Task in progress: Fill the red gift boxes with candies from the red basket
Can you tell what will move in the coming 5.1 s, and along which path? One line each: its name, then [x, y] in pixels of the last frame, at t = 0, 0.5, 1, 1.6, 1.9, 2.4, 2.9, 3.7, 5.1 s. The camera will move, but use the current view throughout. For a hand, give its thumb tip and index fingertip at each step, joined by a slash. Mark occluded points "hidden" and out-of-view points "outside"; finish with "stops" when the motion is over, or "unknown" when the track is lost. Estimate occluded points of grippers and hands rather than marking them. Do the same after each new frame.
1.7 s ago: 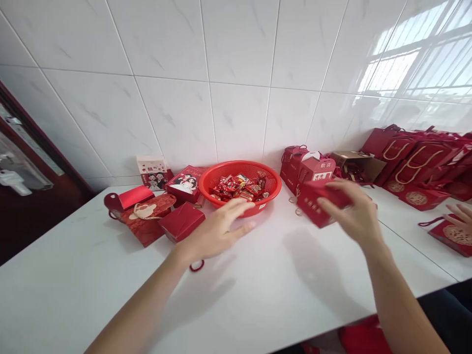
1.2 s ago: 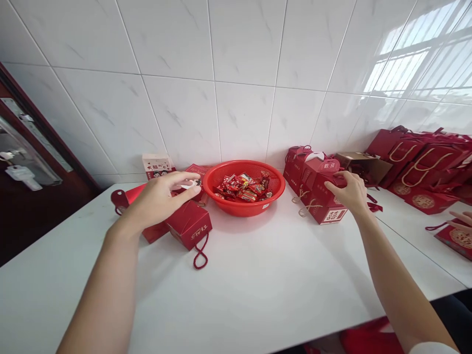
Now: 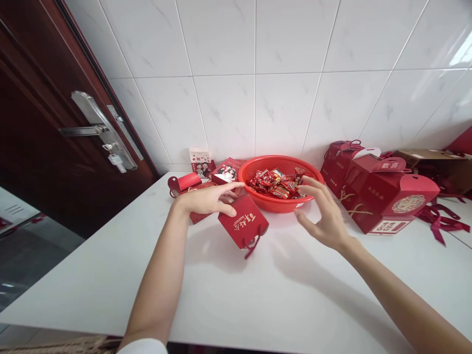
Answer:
red gift box with cord handles and round emblem: [243, 219] [276, 232] [277, 243] [283, 235] [282, 235] [283, 234] [281, 236] [276, 235] [287, 227]
left hand: [236, 212]/[246, 187] [259, 214]/[266, 212] [280, 227]/[286, 232] [266, 253]/[261, 252] [266, 245]/[261, 250] [263, 239]/[263, 248] [262, 244]/[259, 254] [267, 234]/[261, 232] [262, 197]/[251, 210]
right hand: [296, 210]/[296, 189] [280, 214]/[277, 203] [284, 214]/[283, 214] [295, 211]/[291, 212] [300, 216]/[302, 223] [292, 221]/[297, 226] [286, 232]/[286, 235] [296, 230]/[298, 238] [301, 212]/[304, 210]

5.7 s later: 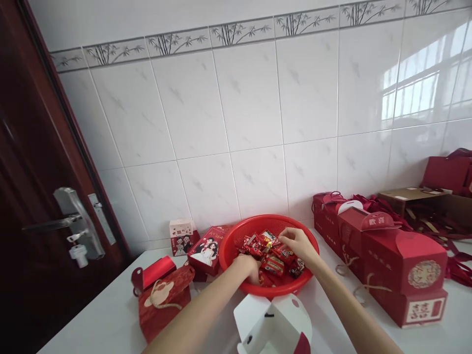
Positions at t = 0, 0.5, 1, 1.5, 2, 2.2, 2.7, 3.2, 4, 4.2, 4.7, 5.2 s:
red candy packet with yellow emblem: hidden hidden [280, 247] [279, 245] [279, 243] [281, 243] [285, 243] [289, 239] [293, 240] stops
left hand: [254, 300]/[260, 269] [268, 287]/[270, 272] [278, 253]/[276, 231] [260, 237]/[266, 227] [276, 242]/[274, 239] [279, 242]/[274, 239] [284, 258]/[279, 260] [266, 290]/[266, 288] [253, 288]/[256, 279] [265, 267]/[270, 260] [268, 248]/[270, 247] [278, 294]/[284, 290]
right hand: [277, 238]/[279, 241] [278, 241]/[280, 242] [279, 244]/[277, 237] [281, 241]/[281, 234] [280, 233]/[282, 234] [281, 229]/[286, 235] [286, 228]/[292, 233] [290, 223]/[295, 228] [294, 228]/[296, 227] [291, 226]/[296, 228] [288, 226]/[292, 226] [288, 227]/[292, 227]

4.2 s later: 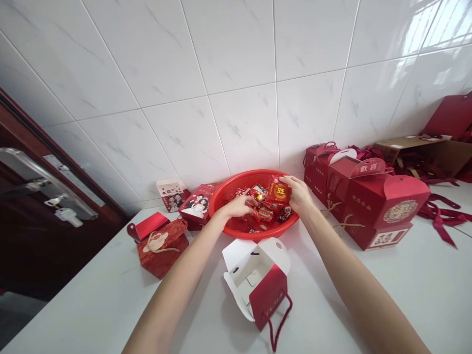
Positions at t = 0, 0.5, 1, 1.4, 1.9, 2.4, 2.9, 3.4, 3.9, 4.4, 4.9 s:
red candy packet with yellow emblem: [280, 192] [279, 191] [278, 193] [281, 188] [283, 187] [281, 188] [278, 187] [279, 188] [280, 187] [293, 180] [292, 180]
small dark wrapped candy: hidden hidden hidden hidden [266, 197] [265, 180] [263, 178] [266, 177] [271, 184] [283, 177] [283, 177]
left hand: [252, 215]/[258, 210] [256, 200]/[258, 199] [263, 235]/[269, 231] [275, 225]/[283, 223] [266, 204]/[272, 195] [269, 187]/[267, 177] [268, 175]/[267, 178] [271, 182]/[264, 177] [272, 192]/[277, 184] [276, 201]/[282, 191] [282, 218]/[287, 212]
right hand: [278, 178]/[284, 179] [275, 178]/[279, 178] [275, 178]/[279, 179] [282, 175]/[286, 178] [284, 174]/[289, 176] [282, 175]/[286, 177] [279, 172]/[281, 176] [279, 174]/[283, 177] [272, 182]/[278, 176] [289, 175]/[299, 172] [289, 176]/[298, 173]

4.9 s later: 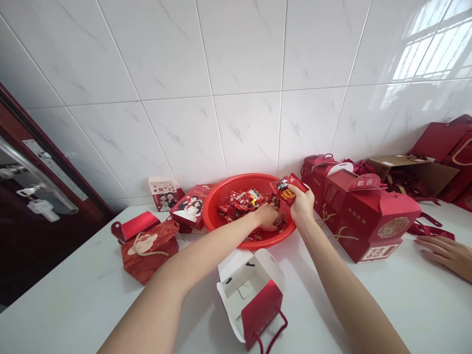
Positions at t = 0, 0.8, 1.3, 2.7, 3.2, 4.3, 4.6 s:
red candy packet with yellow emblem: [291, 189] [288, 191] [277, 192] [245, 305] hidden hidden hidden
small dark wrapped candy: [282, 185] [277, 188] [266, 196] hidden hidden hidden hidden
red candy packet with white label: hidden [250, 195] [238, 267] hidden hidden hidden hidden
left hand: [277, 226]/[282, 220] [257, 196]/[260, 193] [231, 263]/[248, 249] [219, 316]/[224, 280] [234, 345]/[243, 308] [252, 315]/[248, 276] [253, 315]/[247, 276]
right hand: [288, 184]/[297, 182] [282, 186]/[291, 183] [270, 190]/[276, 183] [266, 314]/[249, 289] [278, 277]/[273, 259] [287, 307]/[281, 312] [282, 316]/[280, 307]

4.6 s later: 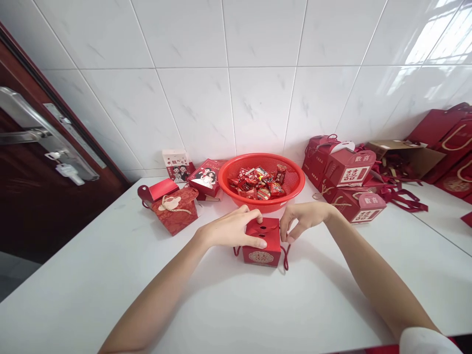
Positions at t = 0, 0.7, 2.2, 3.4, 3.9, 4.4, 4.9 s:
red gift box with cord handles and round emblem: [262, 243] [274, 238] [373, 180] [374, 180] [379, 180] [380, 182] [375, 183]
left hand: [267, 246]/[259, 226] [272, 239]/[278, 194] [265, 209]/[265, 210] [245, 192]/[246, 192] [185, 167]/[182, 162] [167, 163]/[161, 159] [166, 178]/[165, 176]
right hand: [289, 246]/[285, 245] [271, 217]/[281, 216] [370, 151]/[372, 155] [350, 190]/[405, 166] [355, 189]/[411, 168] [347, 196]/[413, 173] [359, 193]/[432, 170]

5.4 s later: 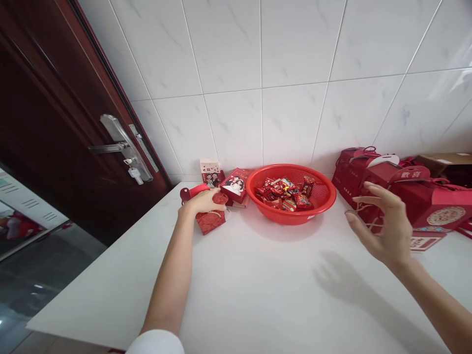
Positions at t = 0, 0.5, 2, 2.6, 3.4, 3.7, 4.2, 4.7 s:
red gift box with cord handles and rounded flap: [193, 193] [198, 191] [294, 244] [292, 245] [292, 253] [291, 248] [286, 250] [286, 250]
left hand: [225, 208]/[222, 191] [198, 192]/[197, 189] [292, 239]/[289, 248] [284, 255]/[290, 233] [281, 259]/[276, 241] [281, 245]/[276, 230] [286, 213]/[288, 207] [276, 204]/[280, 194]
right hand: [346, 213]/[367, 186] [309, 196]/[312, 178] [300, 251]/[299, 243] [302, 246]/[296, 235] [309, 263]/[311, 236] [311, 244]/[314, 226] [302, 179]/[303, 182] [298, 185]/[299, 187]

